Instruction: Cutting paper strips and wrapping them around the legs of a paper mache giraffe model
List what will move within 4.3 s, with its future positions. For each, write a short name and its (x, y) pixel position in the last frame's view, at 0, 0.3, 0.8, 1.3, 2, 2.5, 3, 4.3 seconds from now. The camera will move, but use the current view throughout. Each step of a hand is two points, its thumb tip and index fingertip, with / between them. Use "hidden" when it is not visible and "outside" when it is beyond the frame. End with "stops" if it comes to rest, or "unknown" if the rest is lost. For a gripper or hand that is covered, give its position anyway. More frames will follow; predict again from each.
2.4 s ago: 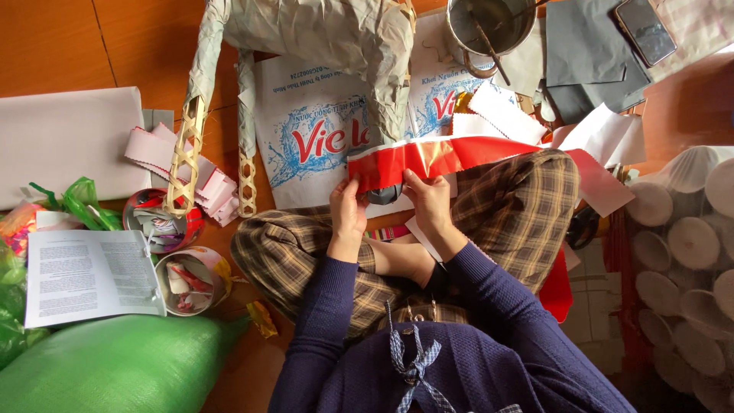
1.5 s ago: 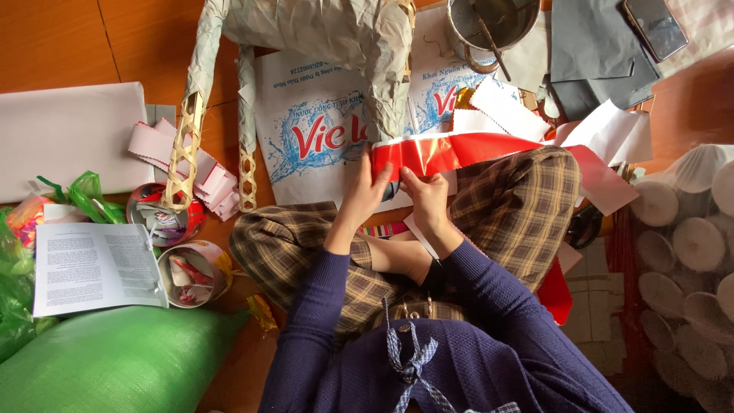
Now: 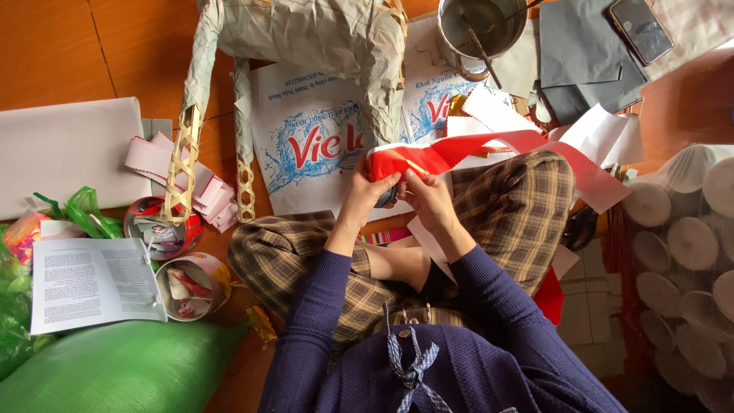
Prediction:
shiny red paper strip: (473, 146) (472, 150) (467, 144) (455, 169) (423, 164) (387, 33) (396, 134) (402, 136)
left hand: (399, 171)/(374, 153) (406, 184)/(372, 150) (400, 173)/(376, 155) (394, 175)/(370, 149) (361, 161)/(308, 134) (457, 92)/(459, 62) (386, 167)/(378, 153) (386, 167)/(371, 150)
right hand: (403, 170)/(401, 183) (409, 171)/(404, 183) (419, 171)/(412, 189) (368, 159)/(372, 161) (367, 156)/(372, 152) (367, 161)/(383, 140) (394, 134)/(400, 153) (400, 139)/(407, 161)

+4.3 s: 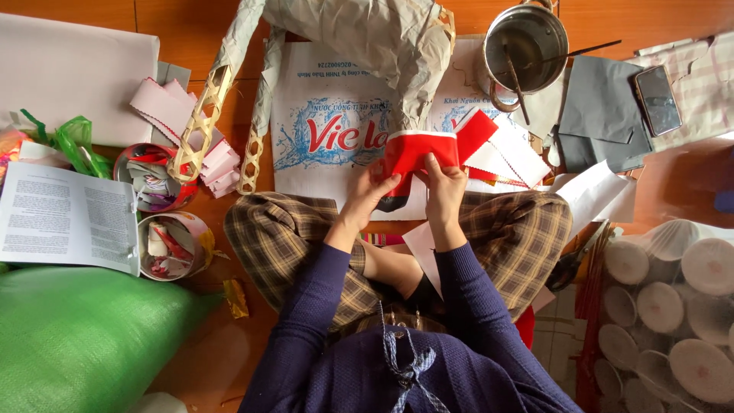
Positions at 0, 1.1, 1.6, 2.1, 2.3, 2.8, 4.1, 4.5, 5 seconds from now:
paper mache giraffe model: (358, 23) (365, 26) (361, 29) (356, 32) (355, 29) (353, 29) (346, 53) (354, 47) (347, 45)
shiny red paper strip: (430, 148) (455, 154) (409, 166) (356, 143) (386, 61) (448, 141) (383, 186) (390, 175) (388, 173)
left hand: (408, 173)/(394, 154) (412, 171)/(395, 151) (416, 169)/(385, 147) (339, 118)/(299, 90) (414, 80)/(400, 48) (422, 153)/(381, 122) (383, 146)/(339, 113) (392, 130)/(362, 90) (381, 128)/(386, 115)
right hand: (427, 151)/(428, 172) (401, 143)/(402, 139) (392, 133)/(386, 143) (392, 139)/(385, 149) (382, 166)/(403, 137) (418, 145)/(416, 152) (410, 125)/(390, 124) (415, 125)/(436, 105) (507, 124)/(509, 102)

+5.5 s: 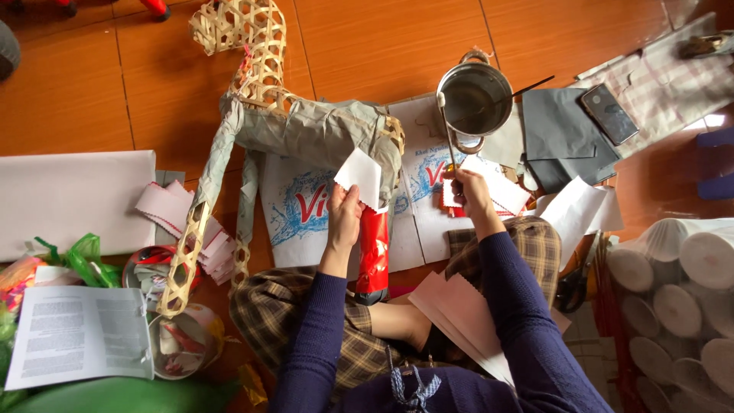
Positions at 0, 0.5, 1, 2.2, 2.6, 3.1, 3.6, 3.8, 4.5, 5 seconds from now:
shiny red paper strip: (373, 232) (374, 233) (373, 233) (376, 208) (372, 213) (373, 215) (372, 213) (373, 215) (373, 217) (391, 226)
wooden glue brush: (448, 140) (389, 201) (449, 179) (464, 132) stops
left hand: (358, 181)/(355, 189) (359, 191)/(353, 184) (364, 193)/(354, 182) (376, 214)/(341, 195) (387, 218)/(362, 199) (390, 221)/(367, 202) (397, 219)/(377, 201) (397, 222)/(383, 205) (391, 220)/(370, 204) (403, 237)/(378, 219)
right hand: (457, 170)/(447, 174) (430, 218)/(415, 210) (452, 192)/(442, 178) (407, 180)/(406, 177) (394, 171)/(390, 174) (396, 172)/(410, 170) (390, 174)/(415, 159) (387, 175)/(419, 153) (395, 163)/(403, 155) (428, 177)/(427, 173)

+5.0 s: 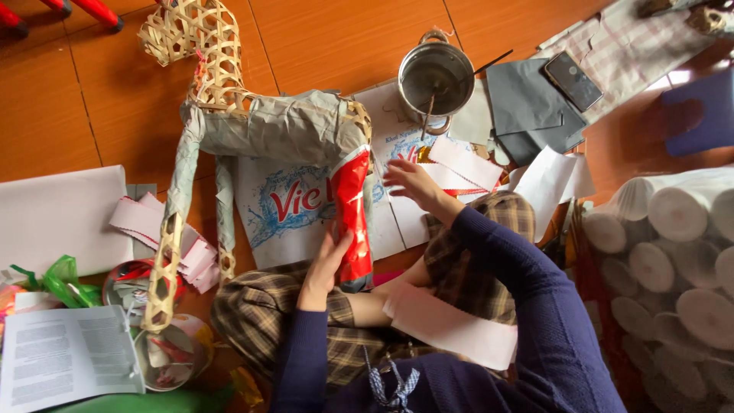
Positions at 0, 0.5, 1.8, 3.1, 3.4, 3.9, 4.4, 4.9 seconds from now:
paper mache giraffe model: (278, 126) (291, 79) (331, 68) (331, 68) (331, 68) (331, 68) (331, 68) (326, 62)
shiny red paper strip: (353, 216) (375, 146) (429, 111) stops
wooden glue brush: (428, 116) (428, 104) (462, 83) stops
dark gray paper square: (524, 98) (524, 98) (526, 91) (331, 271) (304, 272) (293, 240) (288, 244) (277, 229)
left hand: (360, 225)/(340, 210) (403, 162)/(386, 152) (356, 241)/(349, 232) (315, 271)/(320, 269) (277, 277)/(280, 275) (264, 253)/(284, 247) (274, 249)/(295, 247) (300, 242)/(281, 234)
right hand: (388, 164)/(390, 160) (439, 114)/(441, 118) (494, 113)/(498, 110) (337, 239)/(334, 222) (329, 254)/(323, 243) (317, 217)/(314, 207) (311, 293)/(276, 242) (288, 216)/(293, 212)

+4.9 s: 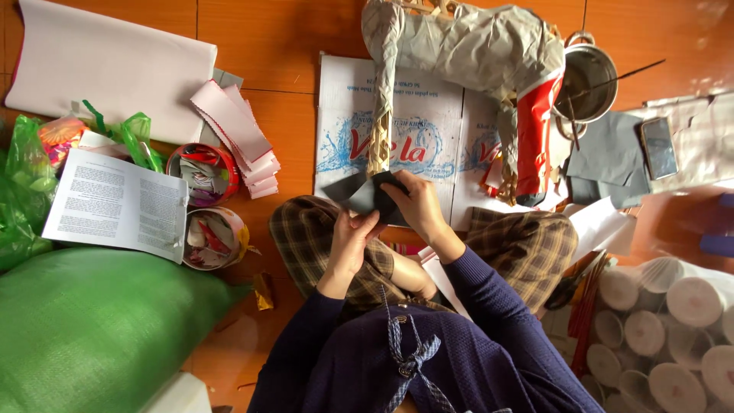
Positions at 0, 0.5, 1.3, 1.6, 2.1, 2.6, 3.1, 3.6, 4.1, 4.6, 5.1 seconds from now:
shiny red paper strip: hidden hidden hidden hidden hidden hidden hidden hidden (475, 293) (530, 270) (549, 156)
dark gray paper square: (369, 195) (371, 193) (388, 199) (389, 201) (398, 205) (387, 203) (379, 206) (379, 203) (383, 198) (379, 203) (374, 221)
left hand: (376, 210)/(355, 194) (374, 179)/(370, 177) (396, 173)/(368, 149) (395, 176)/(376, 157) (410, 183)/(394, 176) (401, 179)/(389, 176) (394, 172)/(389, 179) (398, 174)/(398, 181) (396, 173)/(404, 173) (394, 178)/(392, 185) (383, 190)/(384, 206)
right hand: (382, 186)/(388, 185) (374, 181)/(379, 169) (405, 170)/(399, 159) (404, 214)/(412, 215) (394, 203)/(400, 212) (387, 197)/(392, 192) (381, 194)/(386, 184) (412, 190)/(411, 185) (463, 283)/(462, 256) (541, 211)/(543, 202) (589, 74)/(590, 74)

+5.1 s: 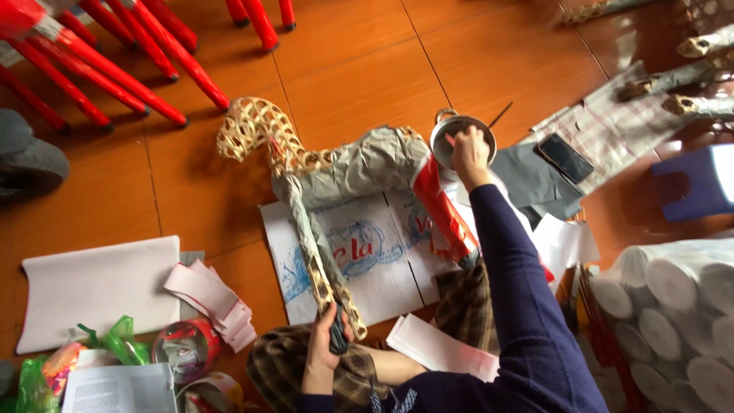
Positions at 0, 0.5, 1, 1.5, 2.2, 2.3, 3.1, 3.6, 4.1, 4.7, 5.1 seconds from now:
paper mache giraffe model: (350, 170) (351, 176) (358, 179) (352, 190) (359, 191) (359, 191) (358, 189) (355, 186) (355, 181) stops
shiny red paper strip: (443, 209) (444, 214) (439, 214) (424, 225) stops
shiny red paper strip: (468, 209) (473, 205) (441, 294) (406, 304) (407, 279) (410, 278) (412, 276) (420, 292) (385, 327) (373, 244) (357, 276)
dark gray paper square: (338, 333) (344, 329) (350, 322) (349, 330) (348, 342) (348, 342) hidden hidden (357, 341) (346, 345) (350, 340)
left hand: (334, 302)/(341, 315) (343, 303)/(352, 305) (323, 296)/(328, 292) (318, 323)/(323, 323) (314, 323)/(322, 327) (320, 321)/(325, 324) (354, 320)/(327, 309) (354, 318)/(323, 303) (328, 321)/(295, 307) (400, 277)/(383, 237) (354, 297)/(328, 290)
right hand: (458, 141)/(460, 140) (440, 158)/(453, 170) (358, 301)/(345, 293) (335, 348)/(320, 321) (368, 319)/(371, 319) (369, 317)/(371, 317) (354, 318)/(359, 314) (338, 306)/(340, 315) (324, 301)/(328, 304) (345, 296)/(362, 299) (342, 294)/(345, 299)

